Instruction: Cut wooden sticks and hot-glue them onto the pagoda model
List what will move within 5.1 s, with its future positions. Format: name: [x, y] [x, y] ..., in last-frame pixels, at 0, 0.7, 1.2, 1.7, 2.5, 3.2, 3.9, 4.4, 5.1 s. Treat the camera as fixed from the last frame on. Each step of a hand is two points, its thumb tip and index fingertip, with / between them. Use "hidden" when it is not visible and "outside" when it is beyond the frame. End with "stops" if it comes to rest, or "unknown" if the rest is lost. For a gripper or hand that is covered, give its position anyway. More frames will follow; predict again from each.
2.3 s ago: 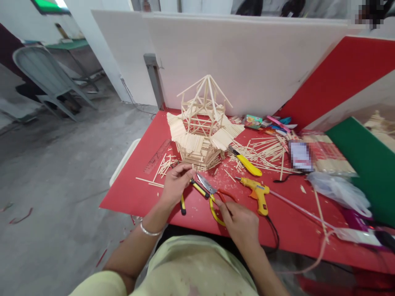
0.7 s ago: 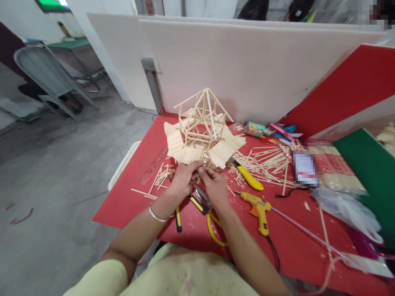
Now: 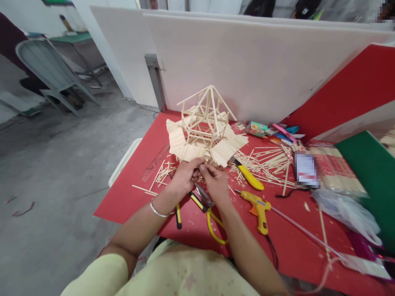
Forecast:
short wooden stick: [204, 159] [205, 158] [199, 177] [198, 178] [205, 187] [196, 195] [187, 192] [187, 193] [190, 196]
left hand: [205, 159]/[201, 165] [204, 159]/[200, 166] [198, 182]/[196, 183] [198, 184]/[197, 185] [206, 191]/[204, 192] [196, 195]/[200, 196] [185, 196]/[192, 194] [188, 194]/[191, 196] [192, 199]/[193, 201]
right hand: [201, 167]/[197, 167] [201, 167]/[196, 166] [219, 218]/[216, 202] [220, 220]/[216, 205] [219, 222]/[218, 207] [209, 224]/[214, 202] [198, 220]/[200, 202] [200, 217]/[203, 199] [208, 217]/[211, 200]

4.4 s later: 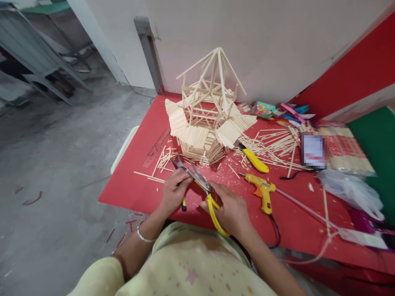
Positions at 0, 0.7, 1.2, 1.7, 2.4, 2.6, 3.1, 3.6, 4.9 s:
scissors with yellow and red handles: [209, 191] [214, 192] [227, 191] [221, 188] stops
yellow hot glue gun: [263, 187] [263, 187] [263, 187] [263, 187] [277, 149] [250, 133] [235, 129] [235, 130] [241, 130]
short wooden stick: [192, 177] [195, 180] [193, 172] [207, 159] [208, 149] [207, 147] [204, 144] stops
left hand: [192, 178]/[196, 180] [197, 183]/[198, 185] [196, 176]/[196, 176] [207, 166]/[204, 165] [210, 156]/[206, 155] [209, 154]/[204, 152] [207, 150]/[201, 152] stops
right hand: [206, 200]/[208, 183] [213, 200]/[216, 184] [225, 200]/[230, 187] [264, 199]/[271, 195] [268, 166]/[272, 168] [249, 144]/[255, 142] [237, 140]/[244, 135] [236, 141]/[243, 137] [243, 141]/[245, 138]

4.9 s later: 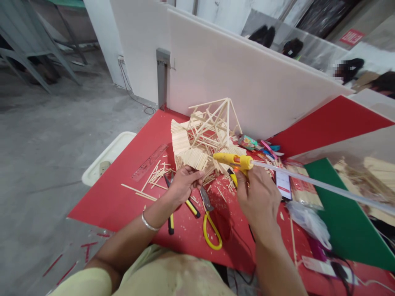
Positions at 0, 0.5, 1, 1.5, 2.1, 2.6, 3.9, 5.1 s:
right hand: [240, 173]/[240, 170] [235, 170]/[249, 165] [236, 167]/[245, 159] [233, 169]/[241, 166] [235, 169]/[241, 164] stops

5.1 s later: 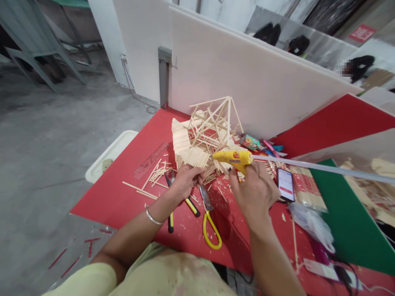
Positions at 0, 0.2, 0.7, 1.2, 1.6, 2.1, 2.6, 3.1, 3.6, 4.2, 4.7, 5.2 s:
yellow hot glue gun: [237, 158] [237, 158] [237, 158] [238, 157] [235, 157] [234, 157] [235, 159] [237, 161] [264, 179] [269, 229] [263, 231] [263, 231]
short wooden stick: hidden hidden hidden hidden hidden hidden hidden hidden hidden [205, 193] [212, 199] [218, 198]
left hand: [206, 169]/[205, 175] [206, 169]/[204, 175] [206, 168]/[205, 175] [205, 168]/[204, 175] [204, 167]/[204, 174] [205, 167]/[203, 173] [205, 166]/[203, 174] [206, 167]/[204, 173] [203, 165]/[205, 170] [209, 195]/[206, 196] [216, 203]/[214, 200] unknown
right hand: [237, 169]/[243, 162] [238, 169]/[244, 162] [239, 168]/[244, 161] [239, 168]/[244, 161] [238, 168]/[242, 163] [237, 169]/[242, 164] [237, 169]/[243, 164] [237, 170]/[243, 164] [256, 186]/[264, 188] [261, 235]/[263, 236] [248, 219]/[243, 212] [221, 207]/[219, 209]

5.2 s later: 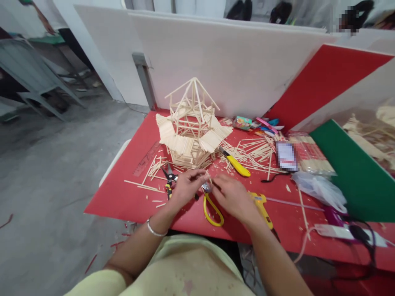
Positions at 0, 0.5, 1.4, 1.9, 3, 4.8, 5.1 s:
short wooden stick: [209, 177] [197, 162] [195, 147] [195, 147] [196, 147] [209, 187] [184, 178]
right hand: [212, 184]/[211, 187] [195, 171]/[192, 178] [191, 153]/[187, 161] [191, 154]/[188, 162] [190, 156]/[187, 161] [211, 194]/[213, 198] [197, 189]/[197, 185]

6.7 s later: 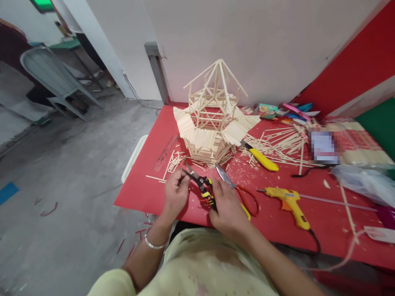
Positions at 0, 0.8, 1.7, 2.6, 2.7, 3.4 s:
scissors with yellow and red handles: [231, 184] [231, 184] [231, 184] [231, 184] [231, 187] [240, 202]
black and yellow snips: [205, 187] [212, 189] [222, 203] [202, 192] stops
short wooden stick: [186, 173] [193, 180] [198, 180] [197, 175] [201, 174] [216, 178]
left hand: [188, 176]/[190, 181] [197, 180]/[196, 191] [201, 179]/[201, 185] [199, 174]/[199, 178] [203, 174]/[204, 179] [218, 180]/[220, 182]
right hand: [214, 206]/[210, 178] [219, 206]/[213, 181] [228, 219]/[215, 205] [222, 198]/[223, 180] [231, 202]/[230, 183] [236, 211]/[243, 187]

